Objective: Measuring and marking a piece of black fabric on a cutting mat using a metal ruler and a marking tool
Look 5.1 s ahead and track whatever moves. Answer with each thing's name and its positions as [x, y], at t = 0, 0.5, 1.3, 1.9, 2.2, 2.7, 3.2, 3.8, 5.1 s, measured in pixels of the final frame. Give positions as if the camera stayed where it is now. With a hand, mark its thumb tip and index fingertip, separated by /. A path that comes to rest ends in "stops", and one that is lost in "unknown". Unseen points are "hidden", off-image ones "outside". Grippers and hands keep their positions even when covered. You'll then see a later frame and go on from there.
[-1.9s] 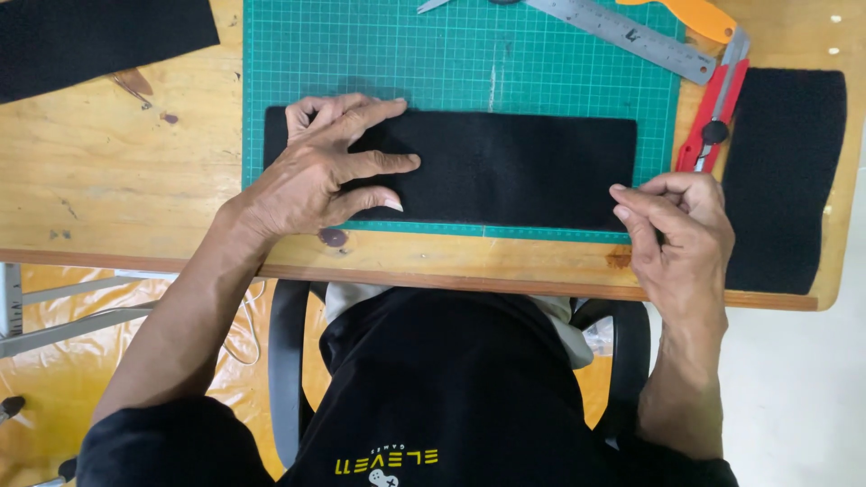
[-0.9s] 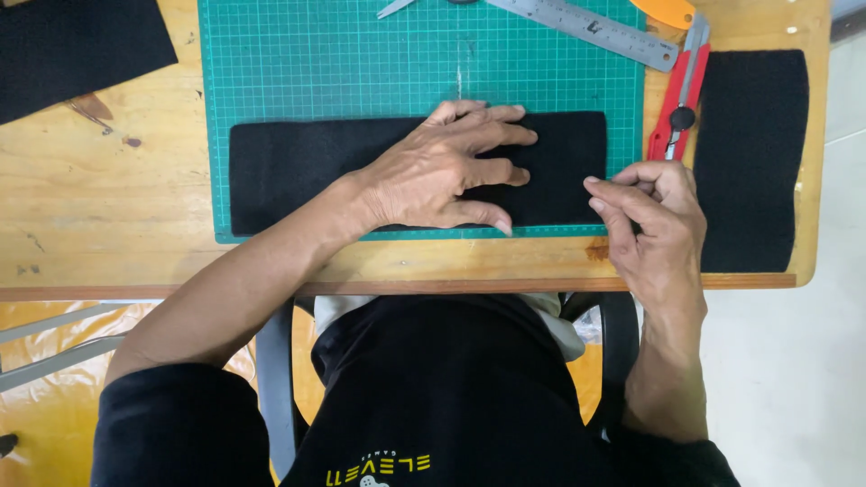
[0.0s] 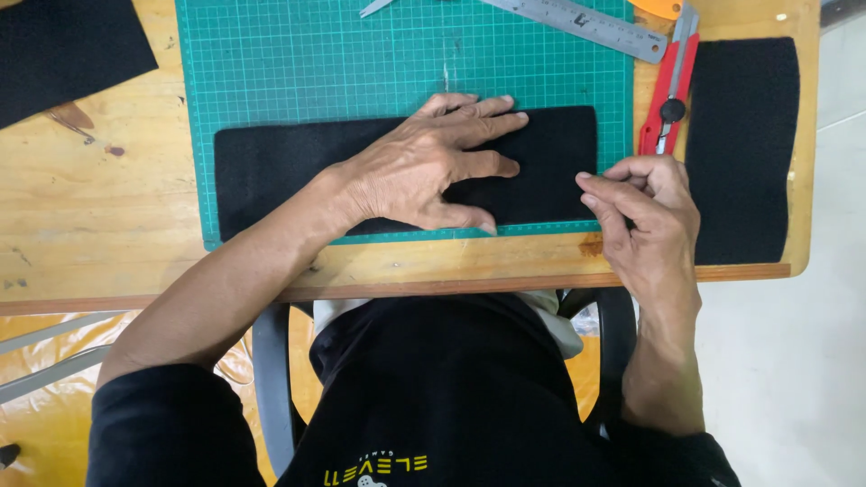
black fabric strip: [406, 173] [406, 172] [409, 172] [409, 172] [410, 171] [410, 170] [410, 170] [405, 141] [406, 138]
left hand: [493, 229]/[516, 173] [421, 228]/[441, 195] [354, 232]/[365, 227] [354, 236]/[365, 228] [363, 232]/[358, 232] [361, 230]/[359, 226] [358, 234]/[368, 229] [357, 198]/[360, 194] [356, 199]/[356, 195]
right hand: [587, 185]/[580, 176] [584, 186]/[581, 174] [585, 185]/[580, 176] [585, 186]/[579, 177] [585, 186]/[579, 176] [586, 186]/[581, 174] [585, 185]/[579, 176] [569, 180]/[576, 150] [598, 170]/[579, 157]

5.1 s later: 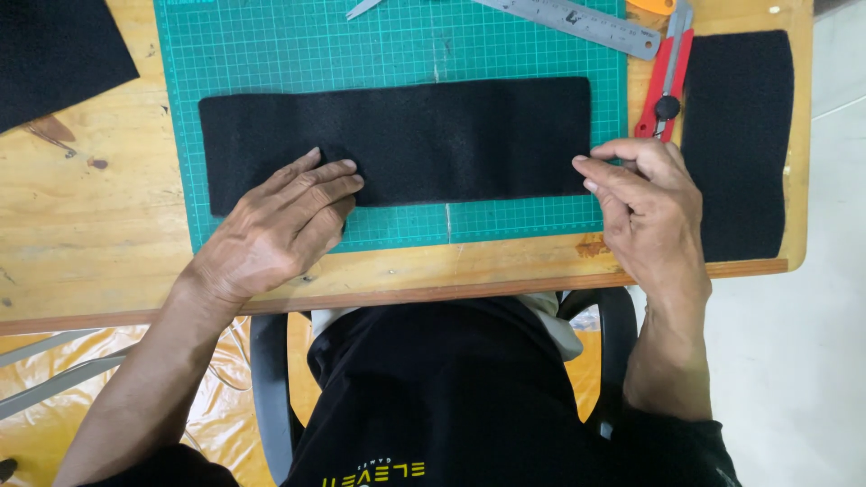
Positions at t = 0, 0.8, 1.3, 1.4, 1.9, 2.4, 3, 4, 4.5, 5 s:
black fabric strip: [398, 145] [398, 142] [400, 142] [398, 143] [402, 141] [402, 143] [404, 119] stops
left hand: [348, 209]/[349, 204] [350, 208]/[355, 201] [451, 187]/[456, 132] [492, 182]/[519, 117] [508, 184]/[538, 136] [510, 184]/[539, 136] [509, 176]/[539, 115] [501, 181]/[528, 108] stops
right hand: [595, 172]/[575, 159] [581, 178]/[577, 158] [567, 187]/[574, 163] [568, 183]/[575, 162] [586, 181]/[580, 165] [599, 178]/[584, 164] [616, 149]/[605, 139] [602, 151]/[592, 144] [610, 150]/[603, 144] [607, 151]/[601, 144]

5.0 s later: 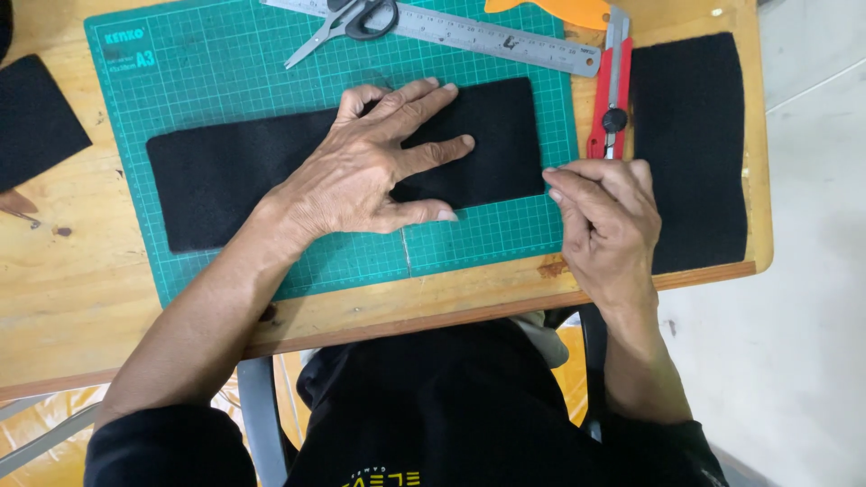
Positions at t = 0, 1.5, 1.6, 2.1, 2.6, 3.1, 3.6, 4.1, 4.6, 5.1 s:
left hand: [450, 213]/[471, 144] [455, 209]/[474, 142] [455, 209]/[474, 142] [452, 208]/[474, 140] [513, 165]/[499, 142] [513, 172]/[524, 122] [515, 181]/[525, 123] [503, 205]/[518, 134] [371, 229]/[396, 182] [306, 227]/[326, 191]
right hand: [553, 177]/[544, 171] [555, 177]/[546, 168] [555, 179]/[537, 172] [511, 189]/[507, 171] [512, 200]/[506, 174] [538, 198]/[527, 178] [558, 173]/[547, 167] [530, 186]/[516, 183] stops

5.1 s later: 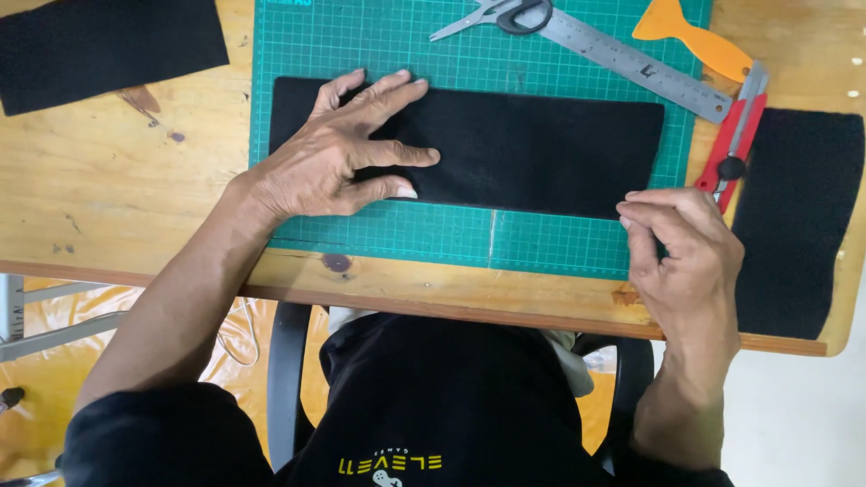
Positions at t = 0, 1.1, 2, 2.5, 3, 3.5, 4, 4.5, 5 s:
black fabric strip: [464, 149] [458, 147] [455, 145] [460, 148] [458, 146] [453, 144] [450, 144] stops
left hand: [410, 191]/[436, 162] [518, 183]/[440, 164] [476, 194]/[441, 147] [413, 189]/[416, 152] [393, 182]/[384, 178] [386, 181]/[388, 172] [387, 181]/[390, 172] [383, 181]/[386, 174] [456, 236]/[382, 185]
right hand: [630, 205]/[618, 206] [627, 204]/[618, 204] [641, 205]/[623, 202] [639, 209]/[618, 204] [645, 211]/[617, 202] [637, 214]/[618, 204] [581, 229]/[615, 204] [518, 224]/[613, 213] [518, 226]/[613, 211]

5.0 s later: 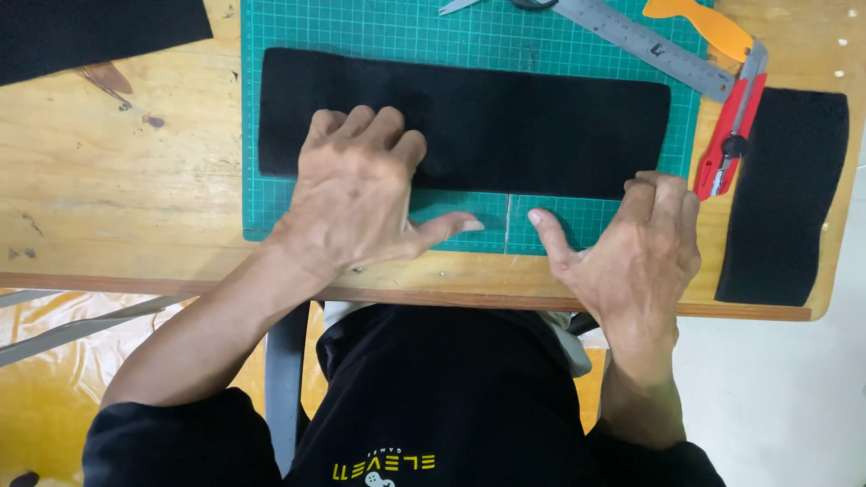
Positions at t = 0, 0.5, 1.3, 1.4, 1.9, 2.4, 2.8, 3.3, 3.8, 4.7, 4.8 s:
black fabric strip: [463, 129] [468, 130] [473, 129] [474, 129] [475, 123] [476, 125] [473, 128] [468, 129] [482, 129] [470, 131] [472, 132]
left hand: [480, 223]/[398, 171] [426, 230]/[400, 164] [414, 172]/[401, 170] [414, 173]/[401, 167] [408, 173]/[414, 159] [406, 175]/[421, 158] [404, 173]/[416, 161] [410, 179]/[428, 148] stops
right hand: [537, 210]/[631, 192] [540, 209]/[631, 195] [655, 195]/[633, 183] [661, 194]/[634, 184] [677, 196]/[643, 181] [674, 202]/[648, 186] [583, 167]/[650, 115] [586, 164]/[646, 109] [507, 181]/[532, 123] [491, 173]/[569, 88] [506, 174]/[589, 93]

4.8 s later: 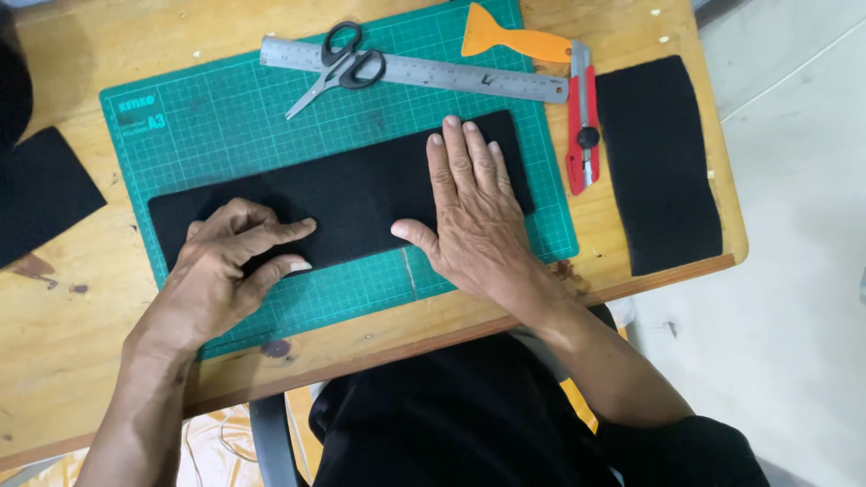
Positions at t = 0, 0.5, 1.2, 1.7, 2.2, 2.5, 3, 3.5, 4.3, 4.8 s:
left hand: [299, 266]/[313, 228] [299, 266]/[312, 226] [298, 264]/[312, 227] [298, 265]/[312, 227] [300, 267]/[311, 225] [296, 264]/[310, 228] [297, 260]/[298, 207] stops
right hand: [391, 228]/[433, 138] [391, 227]/[447, 133] [395, 225]/[451, 130] [413, 209]/[446, 132] [434, 213]/[442, 138] [446, 211]/[436, 142] [437, 211]/[433, 145] [310, 270]/[287, 191] [408, 195]/[424, 115] [409, 196]/[422, 115]

